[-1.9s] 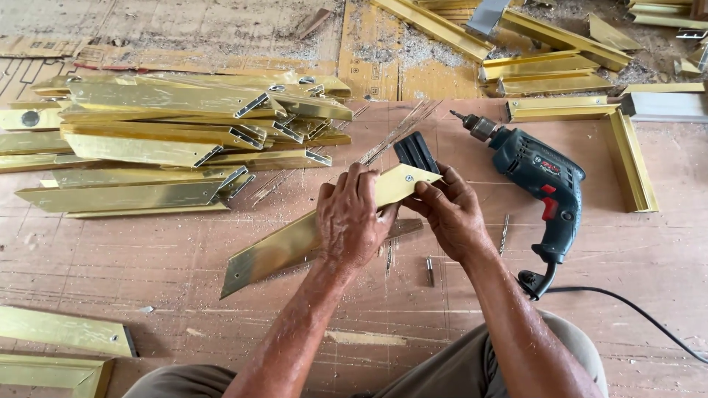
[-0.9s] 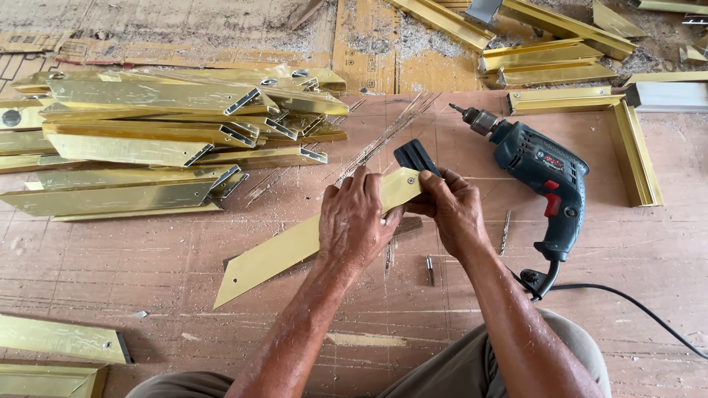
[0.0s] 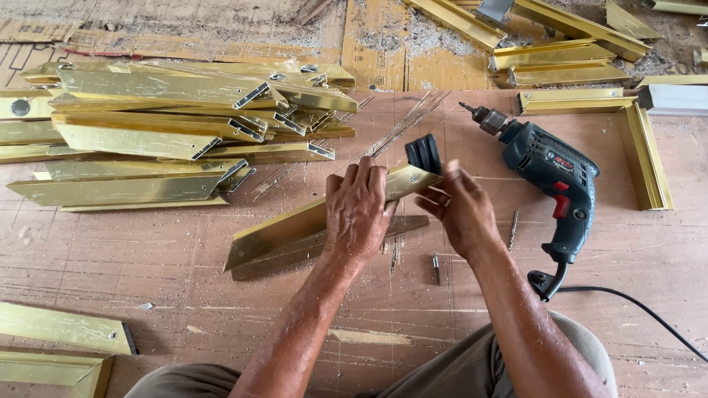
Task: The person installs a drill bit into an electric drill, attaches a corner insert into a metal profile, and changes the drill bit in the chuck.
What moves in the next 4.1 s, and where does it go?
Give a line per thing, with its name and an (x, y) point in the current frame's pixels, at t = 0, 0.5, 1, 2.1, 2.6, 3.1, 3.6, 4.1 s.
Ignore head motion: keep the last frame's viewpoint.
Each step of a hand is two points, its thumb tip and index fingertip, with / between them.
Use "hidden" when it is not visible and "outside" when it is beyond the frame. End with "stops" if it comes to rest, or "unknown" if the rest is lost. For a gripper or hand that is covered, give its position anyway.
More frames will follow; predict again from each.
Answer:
gold mitred metal profile with black corner insert: (326, 217) (329, 223) (331, 232) (329, 240) stops
left hand: (394, 199)/(379, 176) (405, 201)/(383, 169) (410, 201)/(385, 171) (405, 206)/(384, 178) (406, 205)/(384, 178) (407, 202)/(381, 182) (411, 201)/(382, 184) (405, 203)/(383, 183)
right hand: (451, 166)/(435, 176) (449, 167)/(439, 166) (448, 165)/(436, 172) (438, 173)/(420, 163) (437, 172)/(420, 163) (437, 172)/(423, 165) (434, 172)/(422, 168) (416, 188)/(421, 170)

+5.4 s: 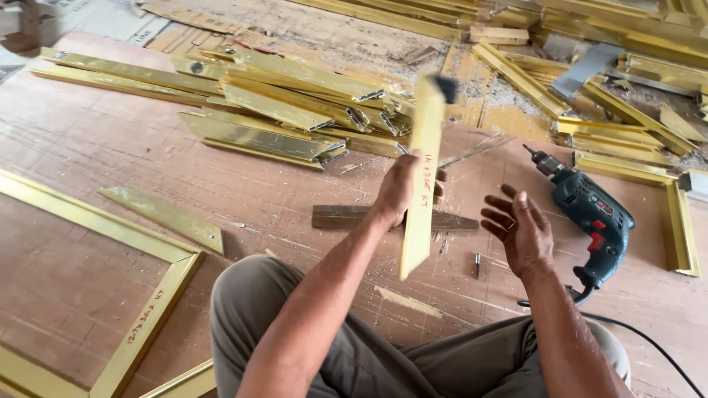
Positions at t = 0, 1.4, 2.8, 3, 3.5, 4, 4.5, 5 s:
gold mitred metal profile with black corner insert: (423, 177) (463, 211) (455, 215) (454, 216) (450, 211) (412, 178) (423, 161) (332, 101)
left hand: (420, 153)/(435, 163) (466, 220)/(457, 221) (454, 201)/(445, 236) (454, 201)/(443, 237) (455, 201)/(446, 223) (420, 168)/(414, 167) (433, 183)/(422, 172) (343, 113)/(350, 101)
right hand: (521, 195)/(504, 188) (516, 191)/(516, 186) (511, 193)/(519, 188) (509, 194)/(516, 188) (507, 192)/(509, 185) (430, 244)/(426, 227) (448, 229)/(450, 210) (447, 226)/(444, 210)

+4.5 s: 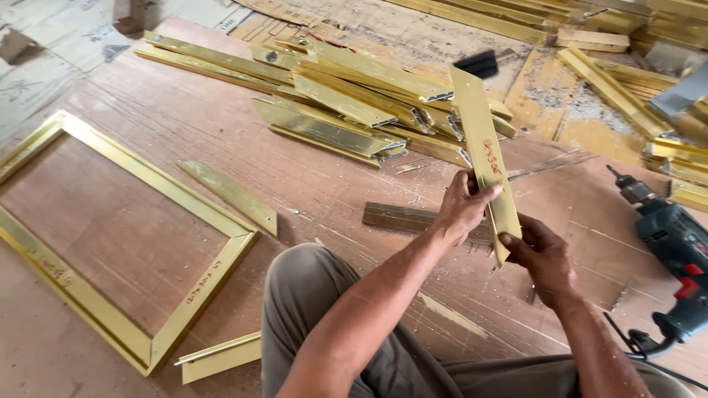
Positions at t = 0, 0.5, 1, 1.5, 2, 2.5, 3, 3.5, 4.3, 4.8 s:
gold mitred metal profile with black corner insert: (486, 164) (401, 94) (376, 106) (431, 147) (424, 200) (410, 206) (411, 204) (412, 209) (403, 211) (403, 211)
blue corded electric drill: (677, 243) (677, 243) (677, 243) (677, 243) (677, 243) (677, 243) (677, 243) (659, 236) (614, 184) (473, 234)
short dark pointed drill bit: (612, 170) (612, 170) (612, 170) (612, 170) (612, 170) (612, 170) (612, 170) hidden hidden (417, 147)
left hand: (495, 187)/(483, 175) (412, 106)/(419, 95) (333, 117)/(417, 113) (479, 181)/(476, 166) (437, 205)/(418, 203) (429, 214)/(409, 212) (431, 212)/(409, 215) (480, 223)/(472, 223) (529, 159)/(523, 114) (468, 170)/(459, 166)
right hand: (506, 238)/(509, 217) (505, 235)/(502, 217) (495, 235)/(492, 221) (514, 224)/(503, 217) (513, 210)/(512, 207) (557, 208)/(559, 201) outside (682, 254)/(665, 262) (638, 254)/(600, 256) (503, 271)/(470, 272)

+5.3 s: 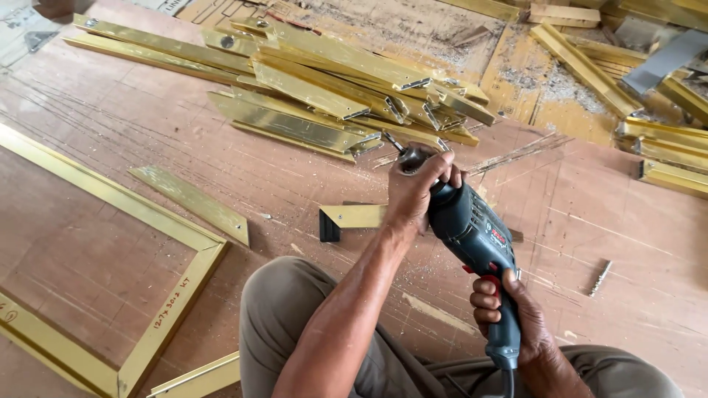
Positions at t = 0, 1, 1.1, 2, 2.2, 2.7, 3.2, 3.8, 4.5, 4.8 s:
blue corded electric drill: (473, 232) (464, 232) (462, 233) (481, 226) (571, 206) outside outside (698, 231) (655, 226) (681, 233)
short dark pointed drill bit: (393, 142) (410, 137) (411, 136) (347, 113) (421, 151) (501, 206) (577, 258) stops
short silver cylindrical bit: (518, 275) (518, 275) (518, 275) (518, 275) hidden hidden hidden (682, 66) outside hidden
black T-shaped chuck key: hidden hidden hidden hidden hidden (563, 356) (558, 346) (523, 377) (515, 366) (511, 371)
left hand: (450, 160)/(443, 165) (459, 162)/(447, 166) (458, 162)/(446, 165) (351, 106)/(367, 113) (428, 160)/(429, 162) (514, 243)/(515, 233) (491, 278)/(476, 261) (622, 79)/(620, 50) (682, 71)/(667, 78) (644, 79)/(661, 87)
right hand: (510, 268)/(474, 268) (495, 274)/(457, 274) (495, 274)/(459, 274) (513, 269)/(469, 267) (584, 272)/(526, 255) outside/(695, 258) outside/(678, 242) (647, 280)/(586, 257) (624, 274)/(565, 252) (613, 274)/(550, 258)

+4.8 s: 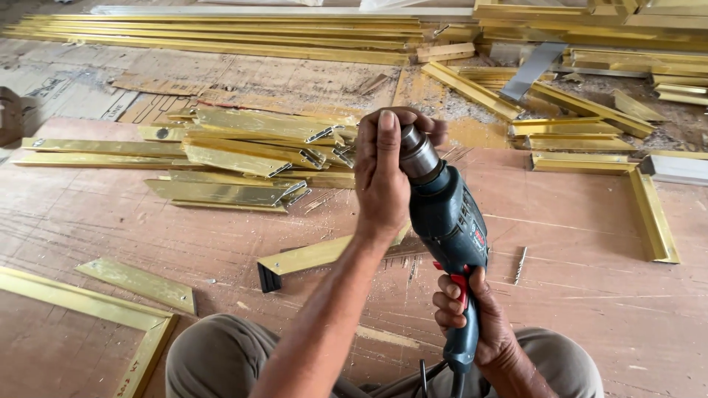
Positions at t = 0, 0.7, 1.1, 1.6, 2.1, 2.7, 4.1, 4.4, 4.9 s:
blue corded electric drill: (449, 224) (443, 236) (442, 237) (435, 238) (421, 238) (419, 241) (428, 240) (501, 195) (527, 179)
short silver cylindrical bit: hidden hidden hidden hidden hidden (351, 157) (344, 160) (384, 104) (404, 202)
black T-shaped chuck key: (424, 378) hidden hidden hidden hidden hidden hidden hidden (656, 317)
left hand: (386, 122)/(409, 123) (360, 137)/(389, 144) (357, 137)/(386, 151) (353, 143)/(379, 150) (339, 151)/(363, 160) (391, 171)/(381, 158) (392, 187)/(391, 173) (400, 206)/(381, 158) (386, 252)/(382, 222)
right hand: (484, 267)/(439, 265) (486, 272)/(434, 285) (490, 271)/(426, 278) (485, 272)/(426, 283) (472, 269)/(434, 290) (468, 269)/(434, 292) (490, 280)/(448, 299) (520, 266)/(499, 236) (549, 212)/(559, 192)

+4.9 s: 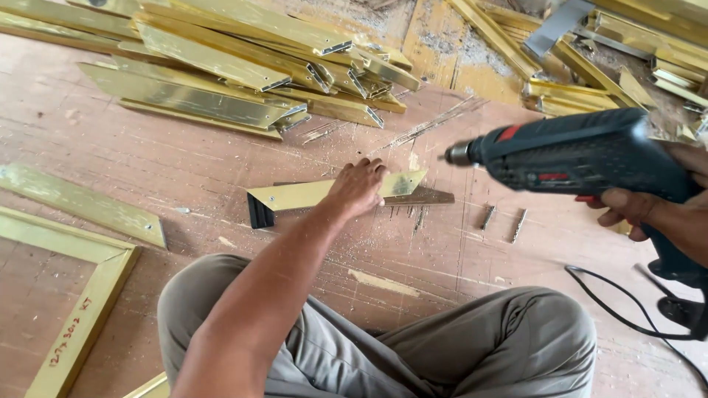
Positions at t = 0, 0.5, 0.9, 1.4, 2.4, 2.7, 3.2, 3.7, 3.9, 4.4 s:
blue corded electric drill: (581, 155) (532, 178) (383, 262) (371, 320) (377, 317) (376, 317) (365, 309) (371, 318) (376, 331) (374, 337)
short silver cylindrical bit: (442, 157) (408, 141) (371, 123) (399, 185) (337, 174) (355, 178) (337, 181) (350, 181) (361, 186) (376, 196)
black T-shaped chuck key: (669, 298) (575, 293) (503, 289) (511, 299) (528, 320) (524, 312) (520, 301) (515, 291) (514, 287) (397, 249)
left hand: (379, 205)/(380, 172) (438, 116)/(456, 138) (395, 176)/(387, 174) (398, 248)/(394, 239) (351, 224)/(365, 233) (367, 221)/(366, 226) (358, 212)/(347, 211) (367, 221)/(358, 216) (377, 227)/(372, 218) (359, 225)/(383, 218)
right hand: (602, 192)/(606, 174) (527, 249)/(585, 195) (409, 341)/(404, 287) (524, 217)/(526, 206) (516, 339)/(509, 326) (509, 346)/(501, 329) (512, 346)/(486, 328) (494, 349)/(488, 326) (525, 272)/(519, 278) (413, 260)/(413, 251)

